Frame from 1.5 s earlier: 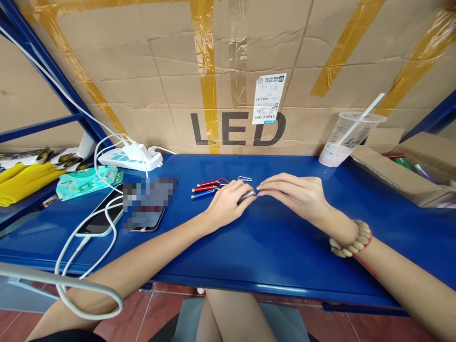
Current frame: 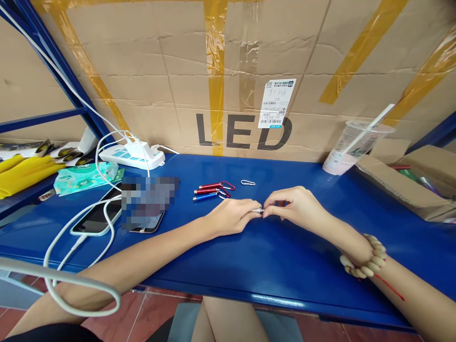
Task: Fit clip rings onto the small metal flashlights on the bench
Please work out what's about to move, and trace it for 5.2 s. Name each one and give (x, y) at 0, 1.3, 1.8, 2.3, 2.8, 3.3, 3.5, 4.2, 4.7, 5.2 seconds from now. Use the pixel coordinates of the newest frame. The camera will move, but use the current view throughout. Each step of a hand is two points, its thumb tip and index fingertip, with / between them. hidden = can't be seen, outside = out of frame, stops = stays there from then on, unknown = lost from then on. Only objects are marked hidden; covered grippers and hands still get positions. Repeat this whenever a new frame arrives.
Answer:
silver mini flashlight: (256, 211) (254, 198) (251, 196) (253, 199) (253, 202) (253, 205) (253, 208) (252, 205) (250, 203) (249, 201)
left hand: (258, 212)/(260, 214) (253, 199)/(256, 197) (252, 198)/(253, 197) (254, 201)/(256, 199) (256, 204)/(258, 203) (254, 206)/(251, 211) (254, 208)/(249, 213) (257, 204)/(254, 208) (258, 206)/(261, 203) (255, 203)/(256, 202)
right hand: (261, 208)/(266, 212) (261, 199)/(269, 206) (264, 199)/(258, 196) (268, 199)/(262, 198) (269, 198)/(262, 200) (264, 201)/(263, 206) (264, 203)/(265, 209) (258, 206)/(266, 216) (259, 207)/(265, 214) (254, 201)/(262, 211)

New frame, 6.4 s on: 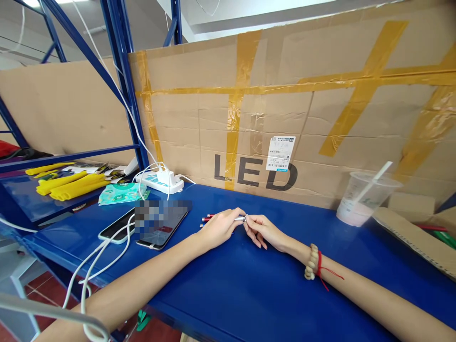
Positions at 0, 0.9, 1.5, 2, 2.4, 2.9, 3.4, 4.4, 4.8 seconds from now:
silver mini flashlight: (239, 219) (238, 215) (236, 211) (233, 209) (236, 211) (236, 219) (238, 217) (243, 223) (245, 219)
left hand: (243, 219)/(247, 218) (243, 214)/(244, 214) (238, 212)/(241, 212) (236, 210)/(238, 208) (237, 213)/(238, 211) (236, 217)/(237, 213) (238, 219)/(239, 215) (246, 225)/(248, 221) (247, 224)/(248, 217)
right hand: (243, 216)/(246, 229) (249, 214)/(247, 212) (246, 219)/(246, 215) (250, 211)/(245, 209) (245, 215)/(244, 209) (239, 225)/(237, 221) (245, 224)/(242, 219) (248, 223)/(248, 220) (249, 224)/(248, 220)

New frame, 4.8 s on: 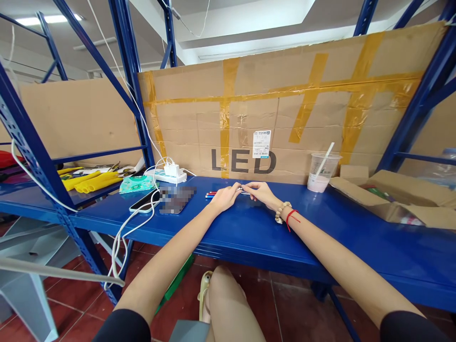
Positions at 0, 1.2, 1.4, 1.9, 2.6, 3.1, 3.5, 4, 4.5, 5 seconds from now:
silver mini flashlight: (239, 188) (238, 189) (240, 190) (240, 191) (240, 191) (235, 187) (239, 186) (253, 190) (253, 200) (252, 200)
left hand: (240, 191)/(241, 188) (240, 190)/(240, 190) (241, 192)/(241, 192) (241, 193)/(240, 193) (242, 193)/(243, 193) (237, 186)/(239, 187) (241, 186)/(242, 189) (255, 191)/(256, 196) (252, 201)/(253, 205) (252, 200)/(255, 201)
right hand: (241, 188)/(241, 190) (242, 187)/(241, 188) (243, 189)/(243, 191) (244, 190)/(249, 197) (242, 189)/(248, 198) (243, 186)/(243, 185) (245, 183)/(243, 183) (261, 186)/(259, 192) (257, 197)/(260, 202) (252, 199)/(257, 205)

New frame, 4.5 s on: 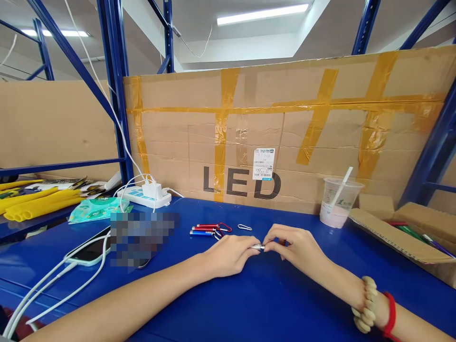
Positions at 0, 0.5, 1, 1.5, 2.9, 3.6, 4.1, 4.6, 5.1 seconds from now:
silver mini flashlight: (256, 247) (256, 246) (256, 244) (253, 235) (255, 249) (252, 246) (251, 242) (250, 240) (248, 235)
left hand: (257, 249)/(258, 255) (257, 248)/(259, 247) (257, 247)/(262, 243) (254, 236)/(262, 236) (259, 253)/(258, 251) (256, 250)/(257, 247) (256, 246)/(257, 244) (256, 243)/(256, 242) (253, 234)/(253, 233)
right hand: (264, 243)/(267, 250) (257, 248)/(263, 255) (258, 247)/(264, 255) (263, 239)/(264, 235) (266, 244)/(267, 250) (263, 246)/(263, 248) (262, 243)/(261, 244) (261, 241)/(258, 238) (261, 242)/(255, 231)

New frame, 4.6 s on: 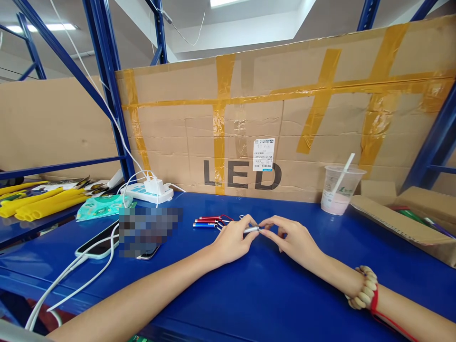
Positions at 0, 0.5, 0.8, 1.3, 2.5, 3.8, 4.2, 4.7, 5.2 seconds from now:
silver mini flashlight: (252, 230) (250, 225) (238, 213) (234, 211) (240, 219) (239, 216) (244, 222) (245, 223) (249, 219)
silver carabiner clip: (243, 217) (243, 217) (243, 217) (243, 217) (249, 231) (250, 229) (252, 235) (253, 234) (260, 214)
left hand: (257, 232)/(257, 232) (254, 224)/(255, 223) (244, 209)/(243, 213) (238, 205)/(238, 213) (248, 221)/(241, 224) (249, 216)/(241, 222) (253, 222)/(245, 227) (255, 222)/(248, 228) (256, 219)/(252, 225)
right hand: (262, 230)/(260, 228) (262, 232)/(256, 221) (263, 236)/(258, 228) (261, 236)/(256, 232) (252, 233)/(253, 235) (256, 230)/(246, 224) (255, 240)/(253, 244) (256, 236)/(258, 245) (263, 220)/(259, 223)

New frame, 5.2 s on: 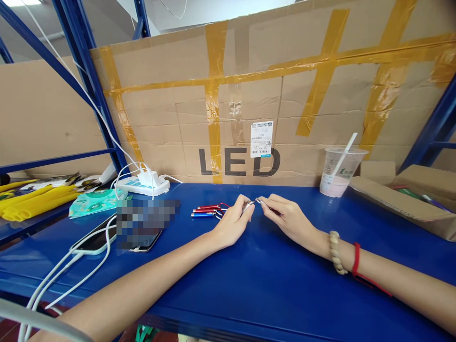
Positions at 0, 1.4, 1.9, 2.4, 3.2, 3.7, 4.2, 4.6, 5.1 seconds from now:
silver mini flashlight: (247, 206) (246, 211) (244, 203) (224, 227) (242, 214) (244, 211) (245, 212) hidden hidden
silver carabiner clip: (259, 200) (256, 203) (255, 203) (242, 227) (253, 220) (260, 213) hidden hidden hidden
blue mini flashlight with clip: (202, 215) (202, 215) (202, 215) (213, 215) (232, 211) (244, 208) (242, 208) (256, 202) (238, 198)
red mini flashlight with clip: (204, 211) (204, 211) (204, 211) (217, 210) (241, 210) (245, 205) (243, 204) hidden hidden
red mini flashlight with clip: (208, 207) (208, 207) (208, 207) (219, 205) (235, 205) (246, 202) (243, 201) hidden hidden
left hand: (255, 205)/(251, 212) (254, 209)/(252, 214) (248, 202)/(248, 208) (223, 234)/(221, 205) (241, 216)/(242, 202) (243, 215)/(238, 198) (239, 207)/(237, 195) (233, 204)/(228, 192) (241, 200)/(242, 199)
right hand: (262, 206)/(258, 210) (263, 208)/(258, 205) (259, 211)/(254, 196) (256, 226)/(245, 219) (250, 227)/(245, 222) (264, 214)/(257, 208) (241, 214)/(238, 201) (263, 204)/(257, 198) (255, 202)/(251, 200)

